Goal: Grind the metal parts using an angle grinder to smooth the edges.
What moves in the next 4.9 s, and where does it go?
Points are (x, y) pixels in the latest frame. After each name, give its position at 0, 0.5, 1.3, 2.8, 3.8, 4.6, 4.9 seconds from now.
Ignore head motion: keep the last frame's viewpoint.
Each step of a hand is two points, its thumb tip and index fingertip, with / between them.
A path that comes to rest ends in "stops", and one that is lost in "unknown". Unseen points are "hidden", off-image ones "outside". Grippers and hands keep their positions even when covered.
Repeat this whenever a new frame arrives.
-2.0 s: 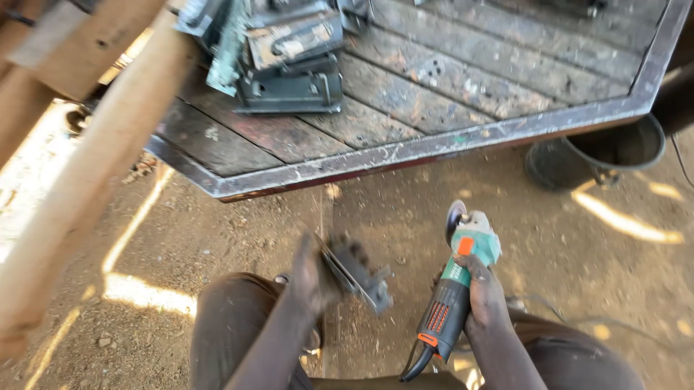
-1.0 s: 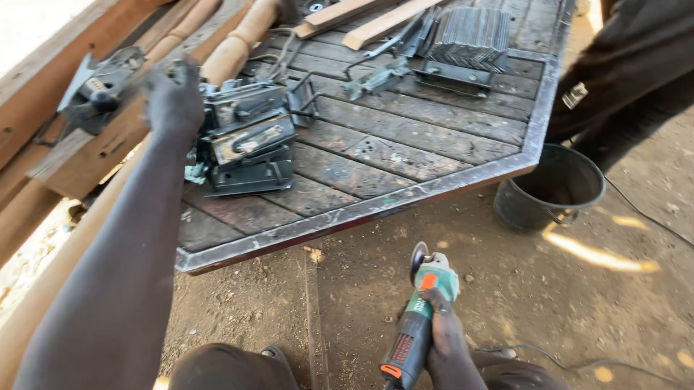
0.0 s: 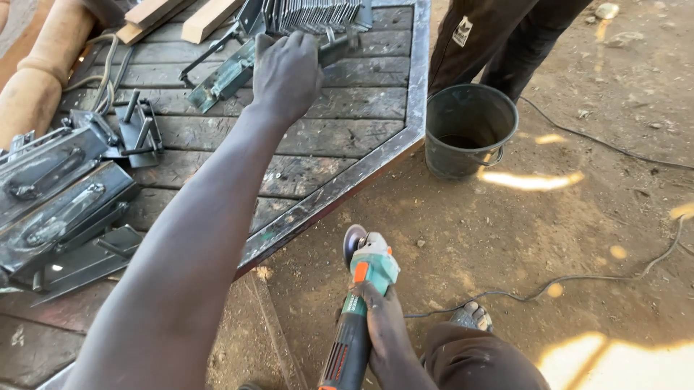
teal and black angle grinder: (360, 303) (359, 336) (348, 359) (327, 369) (330, 371) (331, 346) (335, 342)
welded steel bracket with bolts: (327, 49) (266, 367) (276, 310) (274, 306) (272, 307) (284, 310) (278, 308)
left hand: (314, 61)/(315, 59) (211, 354)/(267, 349) (246, 290)/(260, 296) (246, 284)/(262, 288) (245, 283)/(260, 291) (265, 284)/(272, 298) (253, 292)/(261, 296)
right hand: (357, 285)/(363, 277) (351, 319)/(364, 309) (330, 360)/(341, 332) (313, 373)/(322, 349) (317, 371)/(322, 346) (313, 351)/(323, 318) (321, 357)/(332, 327)

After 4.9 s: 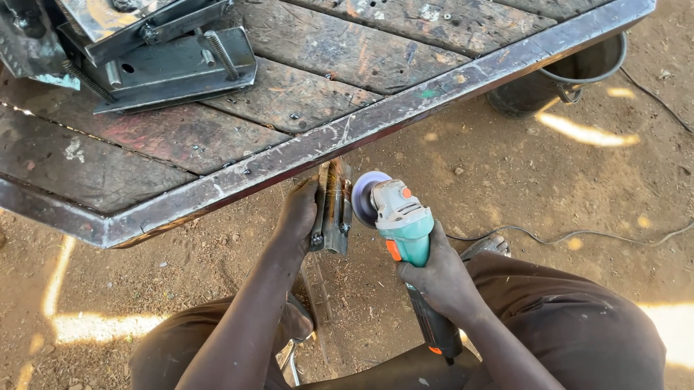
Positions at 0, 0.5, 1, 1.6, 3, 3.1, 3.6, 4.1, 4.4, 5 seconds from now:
teal and black angle grinder: (415, 255) (405, 255) (413, 249) (409, 247) (433, 226) (434, 224) (432, 230) (436, 231) (434, 233) (420, 251)
welded steel bracket with bolts: (333, 208) (332, 211) (334, 214) (332, 212) (354, 230) (355, 230) (353, 233) (357, 232) (353, 230) (342, 206)
left hand: (316, 184)/(326, 191) (323, 182)/(332, 193) (324, 191)/(328, 201) (325, 187)/(333, 203) (350, 198)/(356, 209) (346, 196)/(351, 205) (368, 194)/(370, 212) (358, 202)/(356, 217) (356, 201)/(356, 216) (328, 178)/(334, 191)
right hand: (400, 267)/(409, 239) (394, 277)/(397, 226) (393, 270)/(412, 227) (390, 269)/(411, 225) (411, 242)/(439, 213) (414, 240)/(441, 213) (411, 247)/(438, 217) (412, 246)/(440, 217) (411, 248)/(438, 220) (398, 265)/(422, 235)

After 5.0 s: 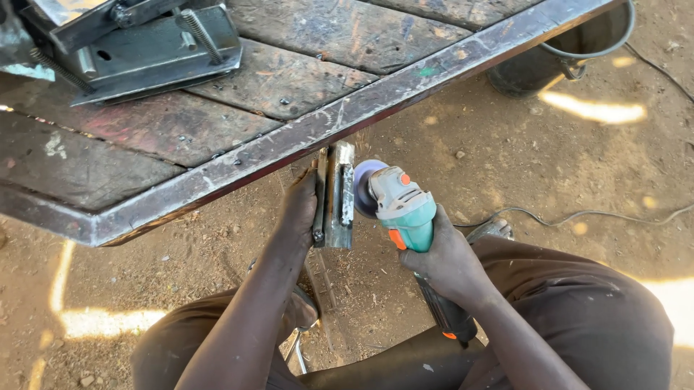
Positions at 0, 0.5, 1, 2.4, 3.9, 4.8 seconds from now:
teal and black angle grinder: (418, 241) (409, 263) (408, 274) (415, 273) (430, 258) (444, 243)
welded steel bracket with bolts: (336, 196) (312, 189) (309, 190) (309, 181) (350, 178) (354, 180)
left hand: (320, 167)/(327, 181) (300, 163)/(307, 168) (288, 160)/(298, 164) (268, 152)/(290, 153) (318, 162)/(315, 172) (322, 162)/(320, 167)
right hand: (395, 256)/(419, 224) (393, 283)/(397, 243) (401, 303)/(382, 262) (387, 278)/(397, 247) (411, 255)/(420, 233) (428, 237)/(442, 213)

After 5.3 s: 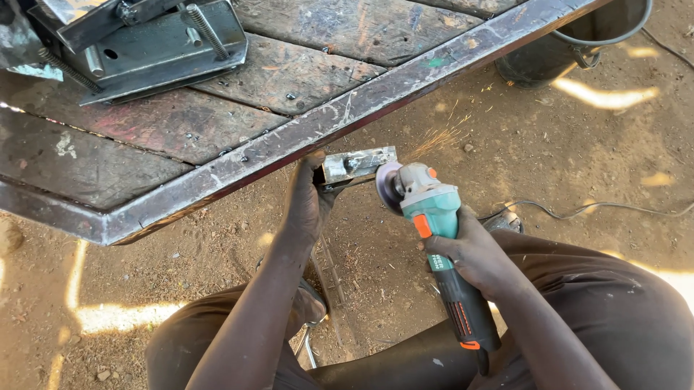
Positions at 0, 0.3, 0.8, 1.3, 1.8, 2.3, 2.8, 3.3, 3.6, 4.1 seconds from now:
teal and black angle grinder: (439, 245) (431, 248) (437, 246) (459, 241) (486, 250) (471, 274) (465, 277) (472, 263) (459, 256) (442, 254)
welded steel bracket with bolts: (356, 167) (358, 172) (350, 165) (347, 189) (238, 382) outside (243, 351) (341, 257) (351, 201) (362, 207)
left hand: (320, 159)/(324, 158) (329, 161)/(333, 161) (306, 155)/(318, 154) (320, 160)/(320, 171) outside outside (234, 385)/(223, 365) (324, 235)/(333, 245) (347, 185)/(350, 186) (340, 175)/(359, 197)
right hand: (423, 246)/(435, 216) (403, 258)/(410, 221) (417, 249)/(429, 214) (444, 236)/(456, 212) (466, 245)/(478, 214) (453, 268)/(456, 237) (440, 276)/(449, 241) (451, 263)/(464, 229) (436, 255)/(447, 224) (420, 262)/(429, 226)

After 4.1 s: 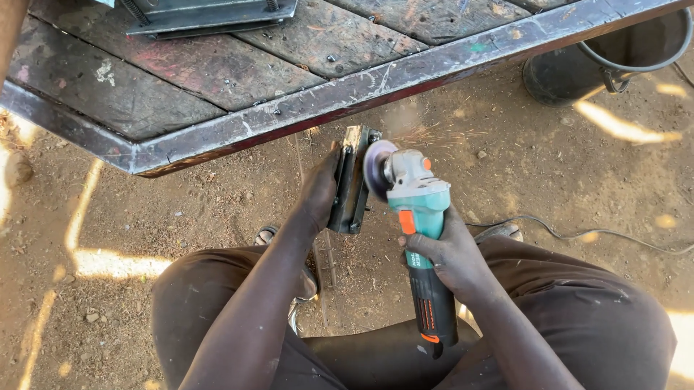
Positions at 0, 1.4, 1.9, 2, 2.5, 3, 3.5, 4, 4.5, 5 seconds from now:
teal and black angle grinder: (421, 236) (415, 231) (416, 229) (412, 234) (430, 215) (456, 206) (461, 204) (456, 210) stops
welded steel bracket with bolts: (351, 180) (344, 179) (346, 177) (345, 177) (354, 194) (364, 199) (359, 196) (356, 208) stops
left hand: (334, 144)/(350, 169) (325, 143)/(344, 164) (328, 147)/(346, 165) (338, 148)/(352, 167) (350, 150)/(364, 178) (368, 155)/(367, 183) (354, 154)/(354, 174) (367, 165)/(366, 187) (368, 164)/(363, 189) (357, 164)/(356, 188)
right hand: (397, 240)/(413, 208) (397, 258)/(425, 205) (405, 259)/(427, 204) (395, 262)/(424, 201) (417, 237)/(440, 194) (432, 221)/(462, 194) (439, 224)/(469, 195) (433, 227)/(465, 198) (436, 229)/(466, 198) (438, 228)/(467, 199)

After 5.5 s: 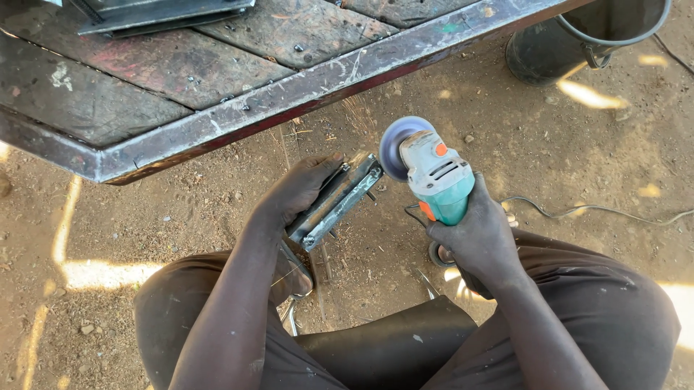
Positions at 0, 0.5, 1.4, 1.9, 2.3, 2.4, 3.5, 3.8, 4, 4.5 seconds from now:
teal and black angle grinder: (447, 203) (448, 200) (434, 225) (425, 241) (429, 231) (424, 235) (456, 197) (456, 187) (448, 186) (424, 200)
welded steel bracket with bolts: (337, 203) (333, 187) (335, 160) (343, 153) (355, 161) (354, 160) (340, 166) (349, 178) (356, 182) (353, 173)
left hand: (339, 154)/(338, 179) (335, 142)/(334, 173) (321, 133)/(331, 141) (331, 131)/(340, 130) (341, 143)/(349, 142) (342, 139)/(351, 138) (315, 135)/(333, 150) (333, 134)/(344, 161) (347, 135)/(353, 170) (340, 131)/(355, 153)
right hand: (425, 222)/(453, 182) (426, 221)/(453, 186) (414, 229)/(425, 208) (412, 230)/(398, 225) (417, 215)/(405, 212) (411, 222)/(401, 218) (429, 200)/(450, 169) (435, 199)/(466, 173) (428, 203)/(459, 171) (414, 218)/(439, 185)

